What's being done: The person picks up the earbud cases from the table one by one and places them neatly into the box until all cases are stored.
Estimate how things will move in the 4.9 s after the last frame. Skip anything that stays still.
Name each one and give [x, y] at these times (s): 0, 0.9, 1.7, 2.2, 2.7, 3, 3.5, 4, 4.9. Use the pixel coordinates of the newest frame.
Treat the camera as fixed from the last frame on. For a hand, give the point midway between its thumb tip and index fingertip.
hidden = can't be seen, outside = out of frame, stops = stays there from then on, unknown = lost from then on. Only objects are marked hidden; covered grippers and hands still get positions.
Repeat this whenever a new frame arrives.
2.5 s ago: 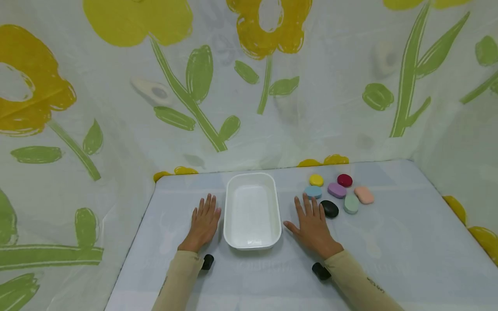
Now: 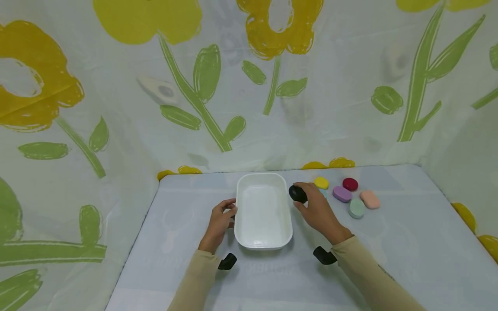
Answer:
black earbud case: [298, 194] [262, 188] [253, 194] stops
right hand: [294, 195] [257, 189] [255, 187] [297, 187] [315, 194] [314, 195] [314, 195] [314, 195] [310, 191]

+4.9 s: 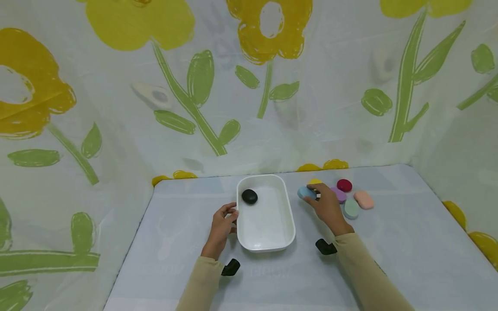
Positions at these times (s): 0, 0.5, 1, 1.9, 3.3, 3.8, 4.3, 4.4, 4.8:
light blue earbud case: [307, 193] [293, 190] [271, 199] [253, 212] [251, 215] stops
right hand: [305, 193] [291, 190] [268, 199] [253, 209] [347, 204] [350, 206] stops

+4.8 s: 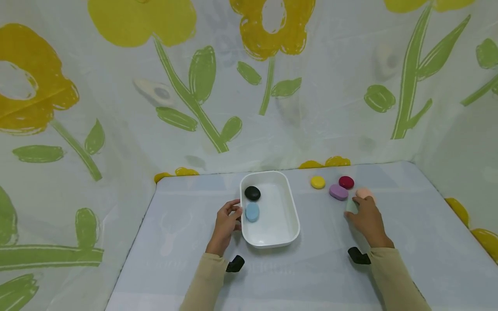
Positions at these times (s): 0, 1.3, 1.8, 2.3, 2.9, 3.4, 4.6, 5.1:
mint green earbud case: [351, 206] [320, 209] [297, 204] [277, 208] [264, 220] [260, 224] [259, 231] [259, 231]
right hand: [351, 207] [317, 209] [293, 204] [273, 207] [258, 222] [255, 227] [312, 194] [334, 191]

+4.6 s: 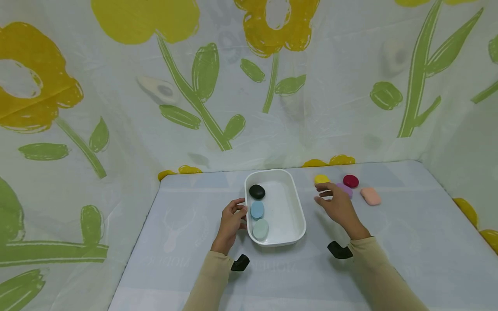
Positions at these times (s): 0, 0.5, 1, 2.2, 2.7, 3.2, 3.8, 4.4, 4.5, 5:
purple earbud case: [345, 190] [342, 190] [342, 191] [338, 194] [336, 199] [325, 201] [306, 192] [291, 186] [289, 186] [280, 183]
right hand: [315, 193] [338, 190] [342, 193] [337, 197] [336, 201] [325, 202] [306, 192] [291, 187] [289, 186] [279, 184]

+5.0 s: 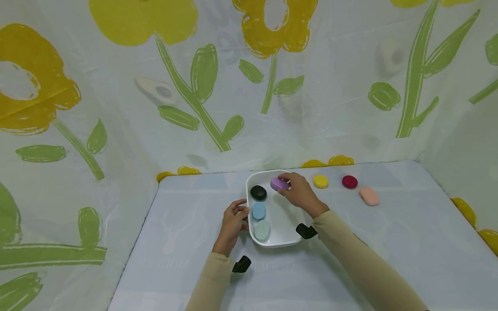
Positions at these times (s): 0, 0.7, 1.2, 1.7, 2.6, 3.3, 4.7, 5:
yellow earbud case: [321, 181] [321, 181] [321, 181] [321, 181] [320, 181] [319, 183] [296, 178] [286, 183]
right hand: [278, 185] [273, 183] [279, 181] [310, 181] [323, 184] [318, 183] [292, 178] [283, 184]

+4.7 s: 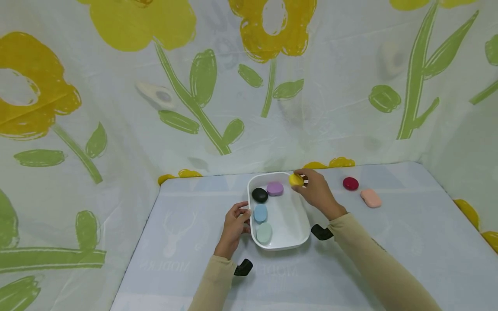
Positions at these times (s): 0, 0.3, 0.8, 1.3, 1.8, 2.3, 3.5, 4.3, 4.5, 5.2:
yellow earbud case: [296, 181] [286, 186] [279, 195] [277, 199] [275, 206] stops
peach pink earbud case: [371, 198] [371, 198] [371, 198] [371, 198] [371, 198] [371, 198] [366, 198] [354, 197] [340, 196] [299, 202]
right hand: [293, 181] [283, 187] [274, 197] [273, 201] [280, 194] [311, 187] [367, 198] [351, 197] [338, 196] [297, 202]

